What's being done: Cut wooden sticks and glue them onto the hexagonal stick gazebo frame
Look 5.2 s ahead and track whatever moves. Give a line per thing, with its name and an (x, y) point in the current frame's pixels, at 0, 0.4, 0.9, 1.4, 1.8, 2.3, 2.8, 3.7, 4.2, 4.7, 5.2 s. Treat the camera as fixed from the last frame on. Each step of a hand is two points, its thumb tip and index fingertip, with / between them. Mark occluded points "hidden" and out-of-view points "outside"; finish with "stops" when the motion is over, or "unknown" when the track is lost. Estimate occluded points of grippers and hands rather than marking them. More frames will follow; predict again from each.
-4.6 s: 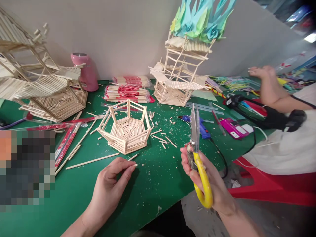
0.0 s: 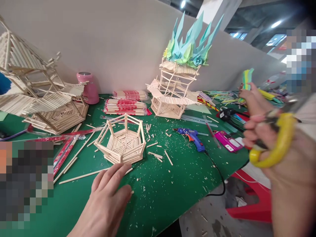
scissors with yellow and red handles: (272, 132) (187, 147) (182, 154) stops
short wooden stick piece: (132, 192) (138, 194) (149, 176) (140, 172) (138, 170) (134, 168) (133, 167) (141, 174) (136, 174) (136, 174) hidden
short wooden stick piece: hidden hidden hidden hidden hidden (149, 163) (152, 186) (147, 177) (145, 173) (144, 172) (140, 174)
left hand: (126, 192)/(132, 195) (131, 199)/(139, 197) (145, 177)/(150, 180) (138, 174)/(143, 176) (135, 171)/(140, 173) (132, 173)/(135, 173) (131, 171)/(133, 172) (139, 177)/(141, 179) (136, 174)/(139, 174) (134, 174)/(137, 173) (137, 177)/(140, 175)
right hand: (241, 128)/(245, 125) (179, 154)/(184, 149) (184, 158)/(187, 150) (151, 140)/(149, 142) (151, 135)/(150, 139) (152, 166)/(151, 164) (152, 176)/(149, 175) (148, 175)/(147, 176) (148, 171)/(146, 170) (148, 171)/(144, 171) (145, 172)/(141, 170)

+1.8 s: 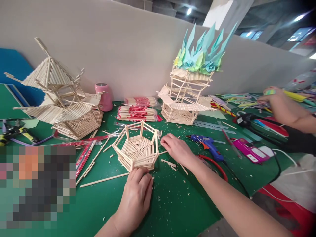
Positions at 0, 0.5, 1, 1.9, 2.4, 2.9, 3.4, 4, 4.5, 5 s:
scissors with yellow and red handles: (208, 165) (208, 165) (208, 165) (208, 165) (208, 165) (208, 165) (208, 165) (208, 165) (199, 164) (199, 163)
short wooden stick piece: hidden (165, 172) (168, 196) (162, 186) (159, 182) (158, 181) (155, 182) (155, 183) stops
left hand: (150, 179)/(155, 181) (148, 181)/(151, 182) (147, 179)/(148, 180) (154, 186)/(157, 188) (151, 183)/(153, 182) (149, 183)/(152, 182) (152, 186)/(154, 183) (153, 186)/(155, 186) (156, 185)/(156, 189) (160, 184)/(158, 191)
right hand: (163, 142)/(163, 146) (168, 175)/(166, 173) (167, 185)/(164, 184) (164, 185)/(163, 185) (163, 180)/(161, 179) (162, 180)/(159, 179) (159, 181)/(155, 178) (160, 180)/(155, 179) (199, 171)/(197, 162) (205, 174)/(204, 164)

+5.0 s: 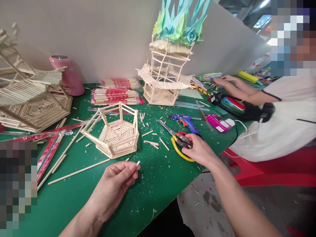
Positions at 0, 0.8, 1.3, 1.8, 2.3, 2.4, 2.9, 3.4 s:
scissors with yellow and red handles: (179, 139) (169, 181) (165, 191) (162, 194) (163, 198) (164, 197) (167, 196) (168, 214)
short wooden stick piece: (138, 163) (134, 163) (135, 165) (133, 164) (133, 166) (134, 166) (134, 165) (130, 181)
left hand: (139, 164)/(139, 170) (133, 164)/(134, 169) (132, 167)/(135, 168) (132, 166)/(130, 173) (132, 167)/(130, 176) (132, 167)/(130, 175) (132, 171)/(133, 163) (130, 189)/(134, 177)
right hand: (184, 148)/(184, 139) (169, 199)/(165, 170) (164, 212)/(160, 182) (165, 223)/(157, 194) (165, 225)/(162, 200) (164, 224)/(162, 201) (167, 219)/(163, 202) outside/(167, 219)

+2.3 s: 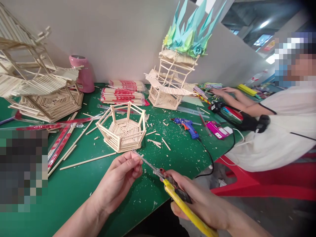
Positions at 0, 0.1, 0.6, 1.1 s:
scissors with yellow and red handles: (169, 184) (169, 184) (171, 184) (172, 197)
short wooden stick piece: (142, 157) (142, 157) (143, 156) (141, 167)
left hand: (142, 156)/(139, 165) (142, 157)/(139, 164) (143, 160)/(142, 154) (142, 172)/(144, 165)
right hand: (168, 208)/(166, 189) (167, 208)/(165, 190) (169, 205)/(165, 192) (172, 230)/(170, 205)

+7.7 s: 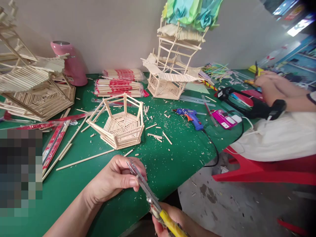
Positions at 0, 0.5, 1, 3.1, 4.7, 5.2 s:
scissors with yellow and red handles: hidden (158, 199) (155, 202) (156, 204) (154, 207) (154, 208)
short wooden stick piece: (137, 177) (139, 168) (137, 173) (133, 177) (135, 179) (135, 180)
left hand: (139, 183)/(143, 175) (140, 172)/(147, 167) (138, 177)/(143, 175) (133, 185)/(139, 177) (135, 183)/(142, 180) (135, 184)/(142, 179)

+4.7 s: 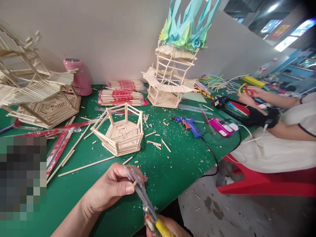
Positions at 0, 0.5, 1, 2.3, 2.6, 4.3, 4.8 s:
scissors with yellow and red handles: (153, 217) (153, 218) hidden (151, 211) (152, 214) hidden (152, 214)
left hand: (135, 188)/(141, 185) (135, 188)/(141, 184) (134, 188)/(140, 183) (131, 184)/(134, 183) (131, 190)/(136, 187) (133, 184)/(142, 181) (133, 185)/(142, 181)
right hand: outside (143, 234)/(150, 234) unknown

